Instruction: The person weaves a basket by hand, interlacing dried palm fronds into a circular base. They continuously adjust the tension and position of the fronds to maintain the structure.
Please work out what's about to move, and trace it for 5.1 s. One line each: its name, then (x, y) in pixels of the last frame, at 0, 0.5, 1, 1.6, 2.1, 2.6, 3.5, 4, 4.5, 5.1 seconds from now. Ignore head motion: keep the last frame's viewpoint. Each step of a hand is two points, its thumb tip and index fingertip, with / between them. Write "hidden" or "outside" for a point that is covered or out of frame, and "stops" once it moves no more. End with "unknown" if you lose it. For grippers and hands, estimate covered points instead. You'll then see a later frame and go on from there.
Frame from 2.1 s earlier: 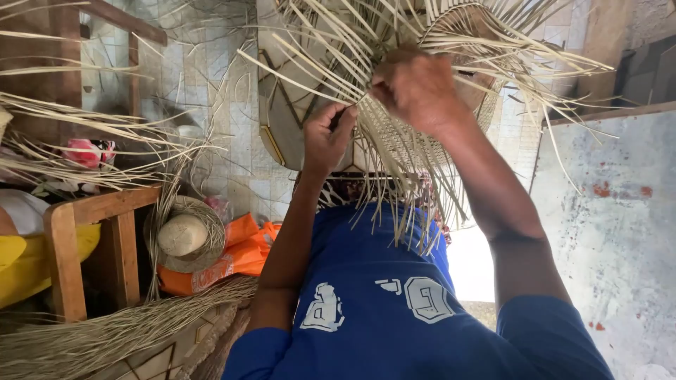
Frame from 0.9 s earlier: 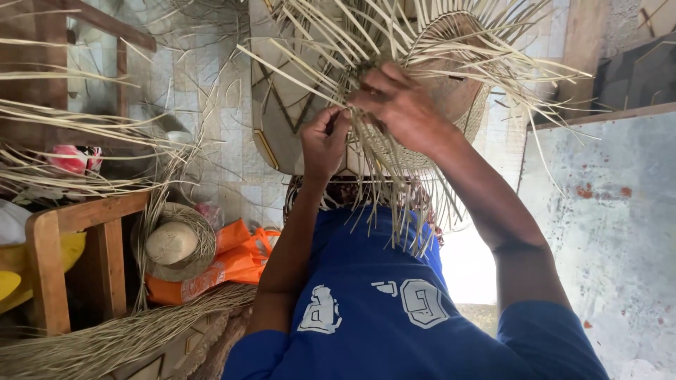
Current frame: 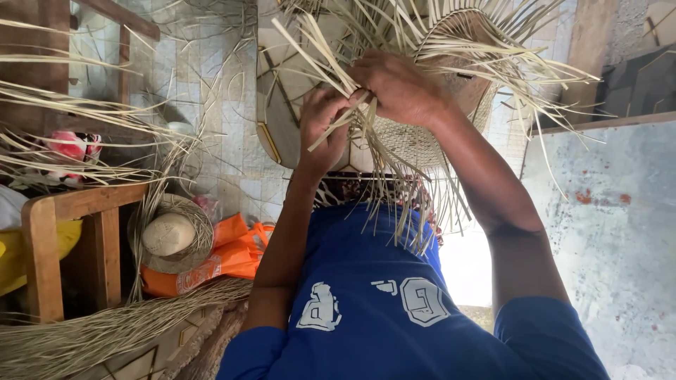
partly woven palm-frond basket: (428, 100) (425, 99) (414, 101) (410, 98) (408, 100) (414, 100) stops
left hand: (350, 108)/(354, 101) (338, 111)/(351, 102) (350, 113)/(355, 115) (351, 106)/(356, 125) (357, 112)/(360, 125) (368, 107)/(354, 130) (369, 99)/(369, 124) (371, 98)/(369, 118) (381, 87)/(377, 101) (364, 86)/(368, 99)
right hand: (351, 90)/(357, 95) (355, 91)/(358, 95) (351, 118)/(357, 117) (354, 116)/(357, 106) (342, 104)/(354, 101) (356, 100)/(359, 101) (373, 82)/(376, 88) (381, 84)/(376, 84) (383, 82)/(380, 90) (375, 108)/(393, 105)

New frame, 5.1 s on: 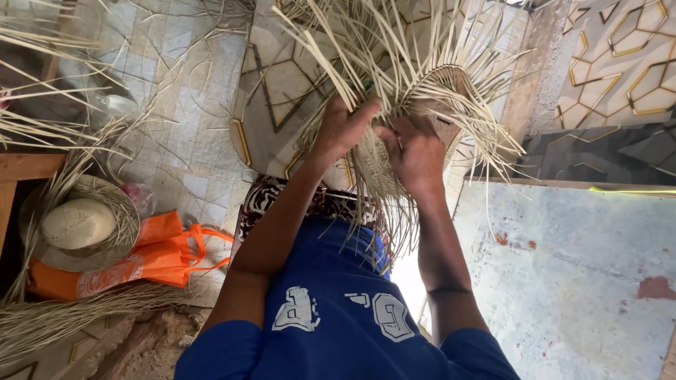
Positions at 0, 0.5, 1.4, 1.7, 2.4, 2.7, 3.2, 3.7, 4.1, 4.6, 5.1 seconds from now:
left hand: (368, 105)/(368, 118) (380, 103)/(376, 122) (381, 112)/(380, 125) (388, 109)/(385, 109) (362, 84)/(349, 123) (358, 147)/(350, 152) (302, 130)/(298, 151) (346, 122)/(347, 124) (343, 123)/(338, 139) (345, 120)/(345, 121) (347, 126)/(343, 137)
right hand: (375, 128)/(388, 129) (407, 169)/(403, 166) (415, 214)/(414, 210) (464, 243)/(461, 248) (353, 156)/(335, 149) (350, 140)/(356, 128) (378, 108)/(382, 109) (364, 112)/(365, 111) (471, 67)/(507, 37) (369, 121)/(369, 106) (344, 100)/(353, 114)

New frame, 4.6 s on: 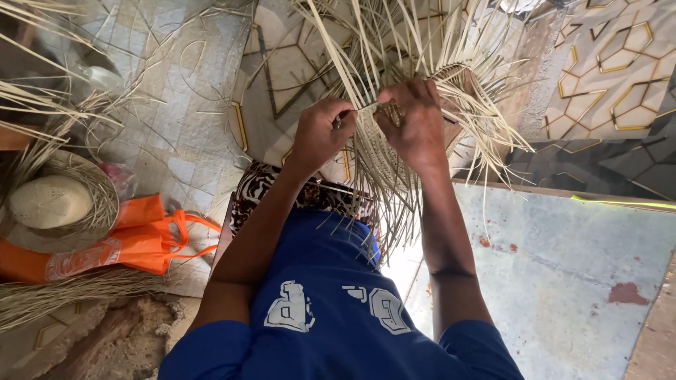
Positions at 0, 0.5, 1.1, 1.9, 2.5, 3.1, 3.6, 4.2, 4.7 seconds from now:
left hand: (354, 113)/(354, 114) (357, 119)/(353, 130) (360, 114)/(358, 132) (290, 136)/(286, 146) (355, 115)/(354, 115) (363, 114)/(364, 121) (367, 113)/(358, 125) (377, 114)/(373, 116) (371, 104)/(367, 123)
right hand: (379, 116)/(381, 100) (360, 92)/(368, 107) (364, 108)/(367, 108) (357, 107)/(370, 105) (363, 103)/(374, 109) (383, 147)/(368, 126) (374, 117)/(371, 119) (380, 104)/(376, 110) (372, 127)/(389, 124)

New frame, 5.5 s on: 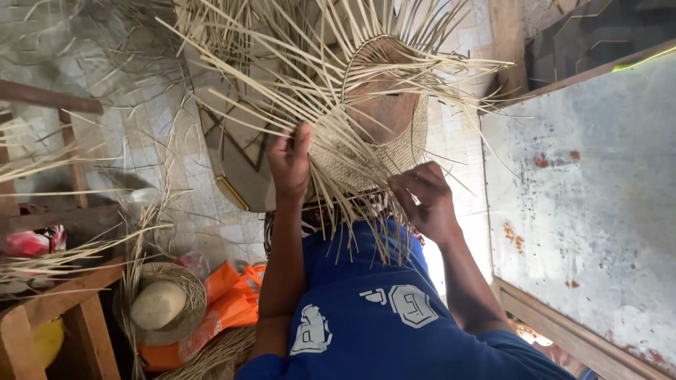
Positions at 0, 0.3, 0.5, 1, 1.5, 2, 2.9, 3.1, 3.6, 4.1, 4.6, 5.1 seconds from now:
partly woven palm-frond basket: (372, 116) (375, 118) (375, 118) (374, 122) (377, 121) (376, 119) (367, 124) (363, 123) (359, 121) (354, 122) (355, 125) (350, 137)
left hand: (308, 128)/(305, 118) (309, 136)/(307, 127) (308, 133)/(307, 125) (315, 134)/(310, 123) (326, 131)/(310, 113) (348, 102)/(314, 128) (339, 103)/(304, 124) (338, 102)/(303, 129) (334, 107)/(320, 126) (333, 94)/(316, 119) (335, 110)/(327, 104) (325, 120)/(323, 131)
right hand: (390, 185)/(388, 182) (396, 199)/(396, 198) (408, 201)/(406, 202) (411, 190)/(408, 186) (436, 202)/(441, 200) (464, 146)/(434, 138) (354, 148)/(349, 156) (375, 106)/(359, 117) (337, 118)/(331, 113) (339, 104)/(331, 98) (322, 114)/(326, 105) (293, 163)/(274, 166)

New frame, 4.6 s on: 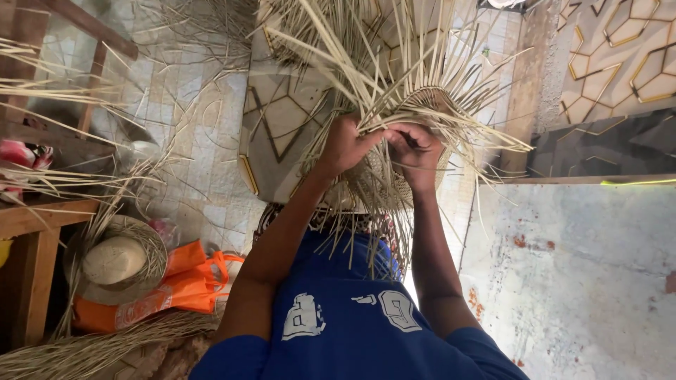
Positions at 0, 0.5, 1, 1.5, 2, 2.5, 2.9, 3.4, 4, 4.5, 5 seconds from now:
partly woven palm-frond basket: (399, 148) (394, 155) (389, 159) (387, 158) (385, 159) (392, 153) (391, 154) (396, 154) (401, 155) (407, 155) (409, 153)
left hand: (385, 129)/(378, 122) (374, 135)/(362, 144) (336, 154)/(314, 171) (332, 150)/(333, 144) (334, 150)/(337, 152) (336, 151)/(338, 147) (317, 145)/(329, 145) (336, 146)/(339, 146) (338, 148)/(341, 150) (338, 145)/(342, 147) (349, 151)/(351, 147)
right hand: (375, 128)/(382, 122) (341, 161)/(326, 158) (293, 190)/(287, 191) (385, 159)/(407, 108) (328, 119)/(336, 122) (339, 136)/(344, 128) (337, 135)/(344, 129) (344, 154)/(344, 154) (347, 155)/(345, 157) (352, 151)/(351, 145) (345, 146)/(349, 139)

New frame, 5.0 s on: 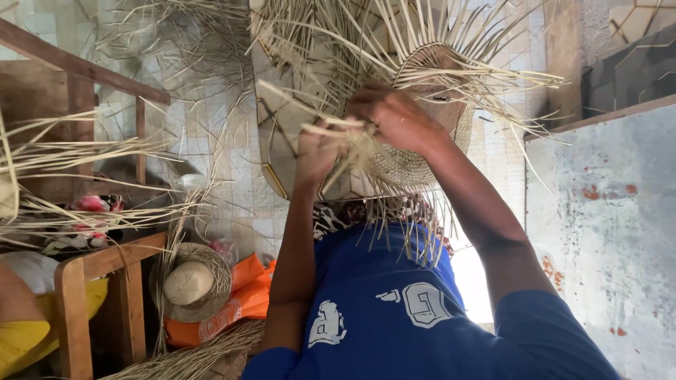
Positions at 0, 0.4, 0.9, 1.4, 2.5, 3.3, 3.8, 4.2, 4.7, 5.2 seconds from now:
left hand: (351, 132)/(352, 128) (352, 129)/(351, 129) (353, 129)/(352, 128) (352, 121)/(337, 143) (357, 121)/(354, 125) (364, 110)/(345, 108) (365, 109)/(359, 122) (371, 110)/(373, 107) (374, 110)/(350, 127) (375, 102)/(358, 121)
right hand: (347, 128)/(350, 120) (356, 136)/(358, 125) (346, 121)/(364, 112) (348, 117)/(359, 104) (366, 100)/(359, 103) (372, 110)/(373, 116) (364, 104)/(372, 98) (374, 83)/(366, 95) (374, 98)/(375, 106) (379, 101)/(381, 109)

